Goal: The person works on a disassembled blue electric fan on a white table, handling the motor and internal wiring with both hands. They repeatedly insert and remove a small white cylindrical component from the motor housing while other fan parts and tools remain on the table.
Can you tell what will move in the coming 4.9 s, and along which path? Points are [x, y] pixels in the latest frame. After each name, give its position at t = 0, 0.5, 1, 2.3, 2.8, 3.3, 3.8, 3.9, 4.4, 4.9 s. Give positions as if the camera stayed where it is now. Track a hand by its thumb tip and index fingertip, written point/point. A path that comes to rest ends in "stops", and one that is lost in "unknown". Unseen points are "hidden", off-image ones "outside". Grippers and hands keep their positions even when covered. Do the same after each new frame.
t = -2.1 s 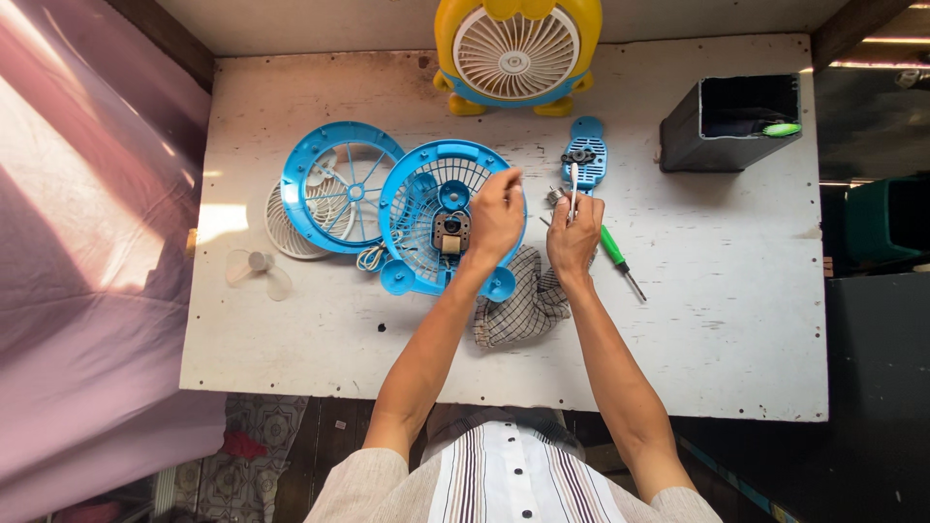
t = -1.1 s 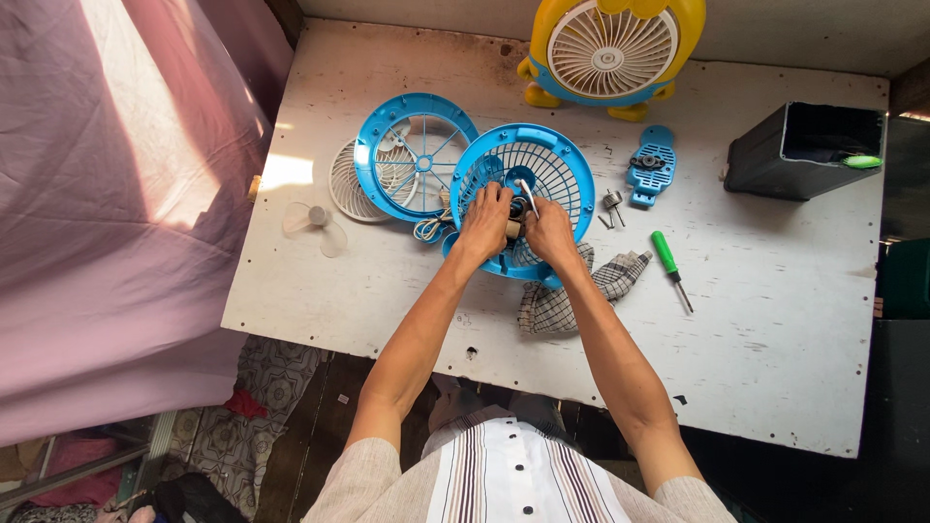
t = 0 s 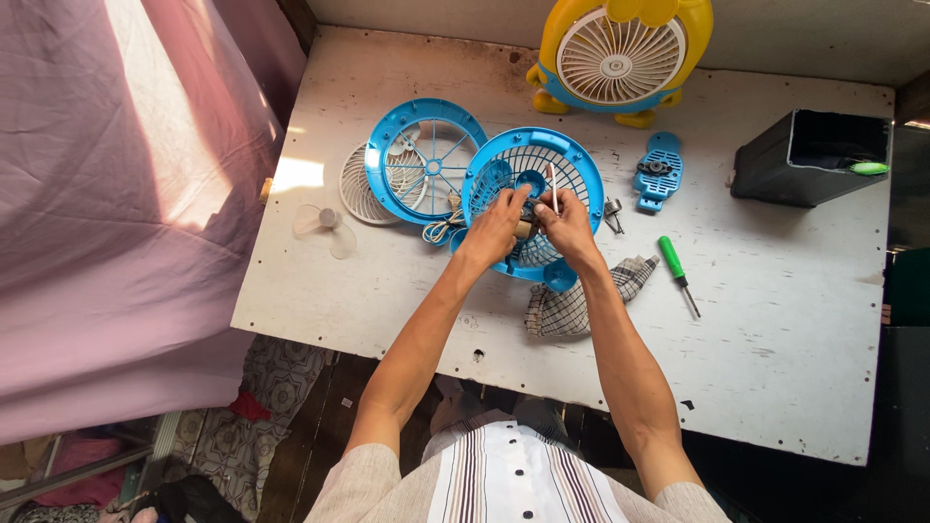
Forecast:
white toothbrush: [554, 187] [564, 191] [528, 209] [538, 224] [534, 222] [538, 219] [528, 225] [520, 238] [542, 226] [545, 229]
left hand: [506, 236]/[527, 185] [513, 207]/[525, 204] [510, 208]/[527, 204] [506, 204]/[527, 209] [510, 201]/[528, 203] [511, 201]/[525, 204] [510, 201]/[524, 201] [507, 201]/[522, 200] [505, 201]/[522, 199] [499, 201]/[518, 196]
right hand: [537, 203]/[540, 200] [544, 208]/[547, 202] [534, 229]/[535, 216] [545, 242]/[544, 230] [542, 242]/[542, 230] [543, 240]/[543, 226] [533, 247]/[532, 231] [526, 256]/[526, 238] [542, 244]/[545, 230] [548, 249]/[550, 234]

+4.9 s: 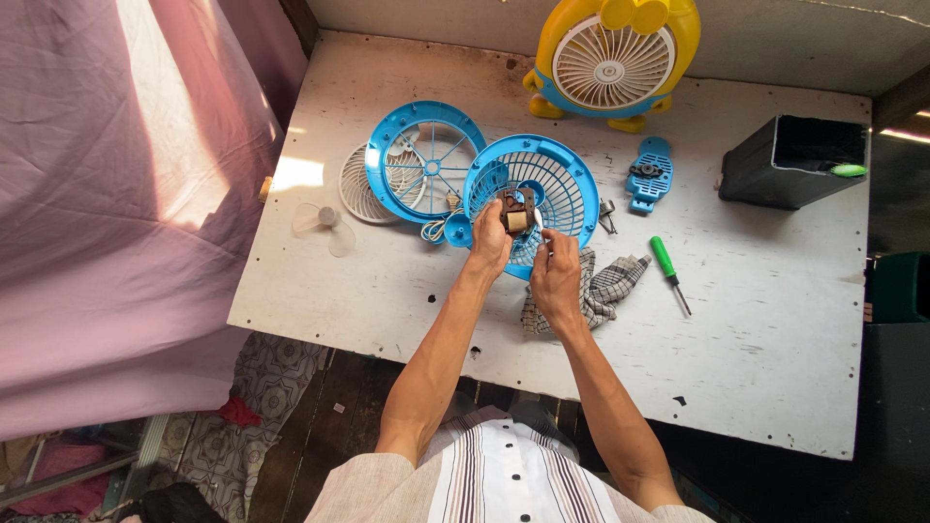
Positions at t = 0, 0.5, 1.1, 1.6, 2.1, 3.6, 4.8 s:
white toothbrush: [541, 225] [532, 228] [532, 218] [515, 224] [507, 235] [533, 213] [527, 214]
left hand: [495, 200]/[514, 196] [493, 201]/[510, 197] [495, 203]/[511, 199] [498, 202]/[511, 203] [495, 202]/[509, 199] [492, 205]/[508, 199] [500, 203]/[521, 215]
right hand: [543, 245]/[545, 230] [535, 247]/[537, 231] [535, 235]/[535, 220] [524, 245]/[522, 230] [516, 253]/[514, 238] [539, 231]/[538, 217] [538, 233]/[538, 221]

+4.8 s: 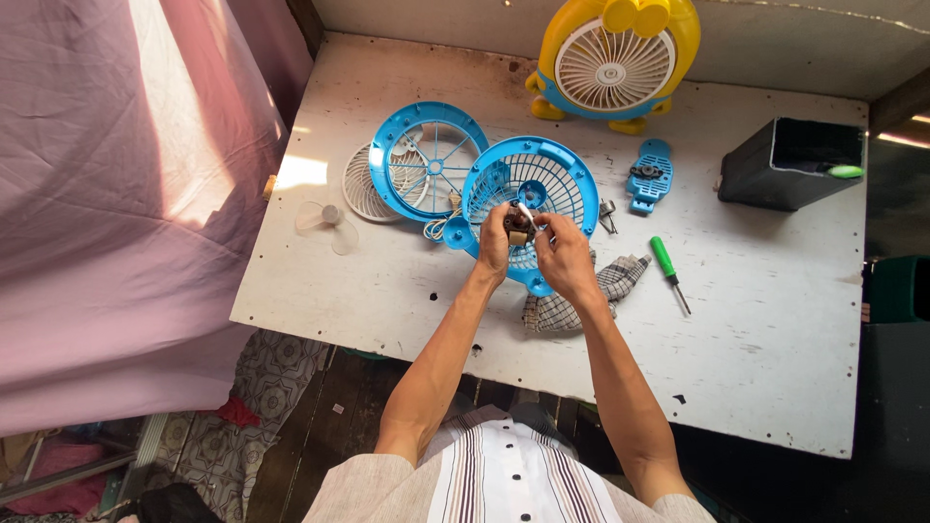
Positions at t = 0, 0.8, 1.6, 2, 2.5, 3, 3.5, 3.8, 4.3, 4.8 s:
white toothbrush: [529, 216] [538, 225] [538, 216] [529, 207] [526, 220] [521, 231] [522, 238] [520, 238] [530, 230] [525, 227]
left hand: [502, 205]/[523, 217] [495, 205]/[507, 207] [490, 202]/[511, 201] [495, 206]/[524, 193] [490, 202]/[509, 192] [487, 200]/[517, 191] [484, 200]/[513, 191] [484, 197]/[511, 188] [491, 195]/[509, 196] [503, 206]/[510, 190]
right hand: [540, 235]/[540, 223] [540, 240]/[541, 232] [540, 236]/[542, 224] [536, 227]/[534, 214] [536, 239]/[532, 224] [534, 251]/[530, 238] [535, 255]/[528, 243] [534, 254]/[527, 242] [540, 243]/[536, 231] [532, 243]/[531, 231]

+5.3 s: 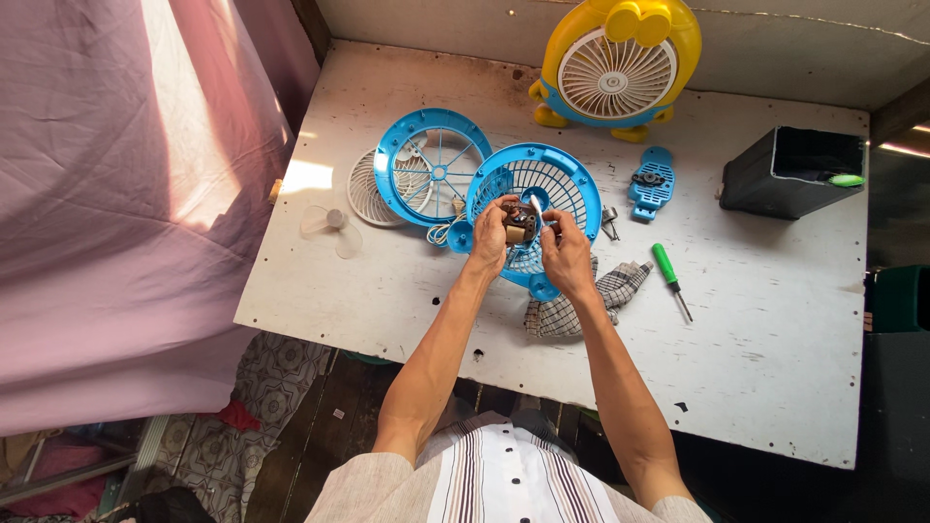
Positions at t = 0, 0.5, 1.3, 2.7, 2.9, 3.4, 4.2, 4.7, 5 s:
white toothbrush: [539, 214] [536, 218] [519, 223] [528, 223] [533, 223] [536, 231] [524, 236] stops
left hand: [502, 213]/[517, 197] [499, 208]/[519, 202] [495, 203]/[511, 190] [488, 201]/[507, 187] [487, 201]/[505, 187] [487, 204]/[502, 188] [486, 204]/[500, 190] [487, 199]/[508, 189] [491, 200]/[509, 186]
right hand: [545, 226]/[545, 218] [543, 230]/[540, 223] [527, 233]/[522, 225] [540, 234]/[534, 227] [544, 231]/[538, 225] [546, 244]/[544, 237] [537, 253]/[532, 244] stops

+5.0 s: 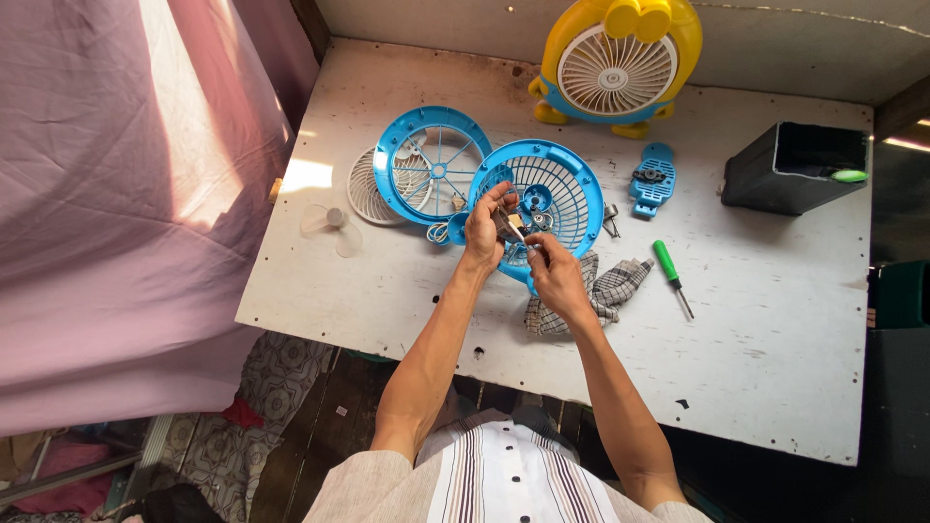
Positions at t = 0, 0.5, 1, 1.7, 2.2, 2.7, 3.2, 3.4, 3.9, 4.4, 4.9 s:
white toothbrush: [519, 235] [514, 223] [517, 220] [523, 216] [526, 216] [531, 217] [525, 225] [522, 228] [514, 228] [511, 225] [556, 209]
right hand: [530, 253]/[526, 243] [524, 240]/[521, 228] [526, 235]/[522, 223] [536, 231]/[531, 221] [539, 230]/[535, 222] [541, 230]/[536, 222] [536, 241]/[532, 231] [534, 245]/[530, 234] [524, 246]/[522, 233] [524, 243]/[520, 233] [553, 221]/[560, 217]

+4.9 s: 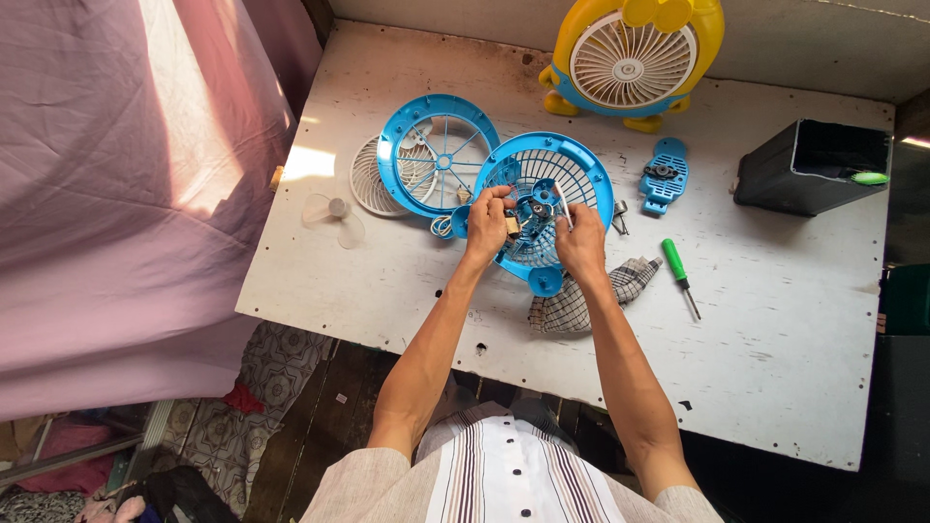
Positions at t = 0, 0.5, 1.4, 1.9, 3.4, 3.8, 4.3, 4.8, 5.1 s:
white toothbrush: [564, 205] [537, 202] [552, 196] [550, 192] [539, 192] [527, 210] [536, 209] [535, 207] [529, 219]
small metal motor bracket: hidden hidden [543, 199] [535, 196] [526, 198] [525, 193] stops
left hand: [495, 196]/[508, 190] [502, 205]/[508, 202] [505, 206]/[504, 178] [525, 190]/[539, 178] [513, 186]/[532, 178] [507, 184]/[529, 177] [512, 180]/[533, 172] [511, 183]/[531, 173] [510, 181]/[525, 169]
right hand: [560, 217]/[567, 213] [537, 219]/[547, 212] [540, 208]/[551, 203] [555, 202]/[554, 203] [548, 205]/[551, 202] [536, 225]/[541, 218] [548, 225]/[549, 222] [546, 225]/[548, 222] [538, 232]/[542, 228]

